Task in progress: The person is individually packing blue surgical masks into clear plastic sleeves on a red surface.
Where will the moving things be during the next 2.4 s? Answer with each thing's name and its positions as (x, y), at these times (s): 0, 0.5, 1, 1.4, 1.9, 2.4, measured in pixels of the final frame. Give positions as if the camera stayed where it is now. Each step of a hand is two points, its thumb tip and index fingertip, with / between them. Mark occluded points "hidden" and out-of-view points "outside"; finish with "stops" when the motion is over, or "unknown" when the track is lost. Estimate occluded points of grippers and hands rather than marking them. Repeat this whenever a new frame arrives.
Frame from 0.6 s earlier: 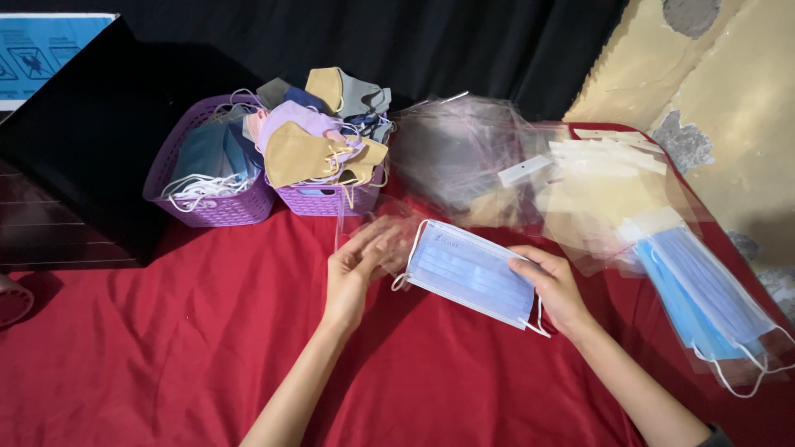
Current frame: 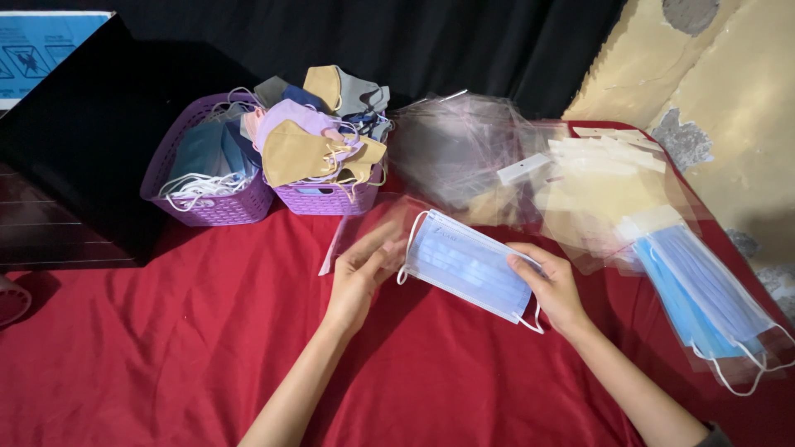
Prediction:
light blue surgical mask: (470, 266) (472, 263) (485, 264) (492, 251) (503, 231) (501, 233)
clear plastic sleeve with white header: (370, 236) (365, 245) (366, 257) (366, 249) stops
left hand: (391, 245)/(395, 222) (404, 253)/(405, 233) (411, 267)/(414, 239) (395, 250)/(393, 221) (389, 246)/(386, 216) (388, 244)/(382, 214)
right hand: (510, 256)/(503, 245) (512, 254)/(505, 243) (522, 252)/(518, 241) (531, 246)/(528, 234) (550, 239)/(548, 228) (554, 250)/(555, 242)

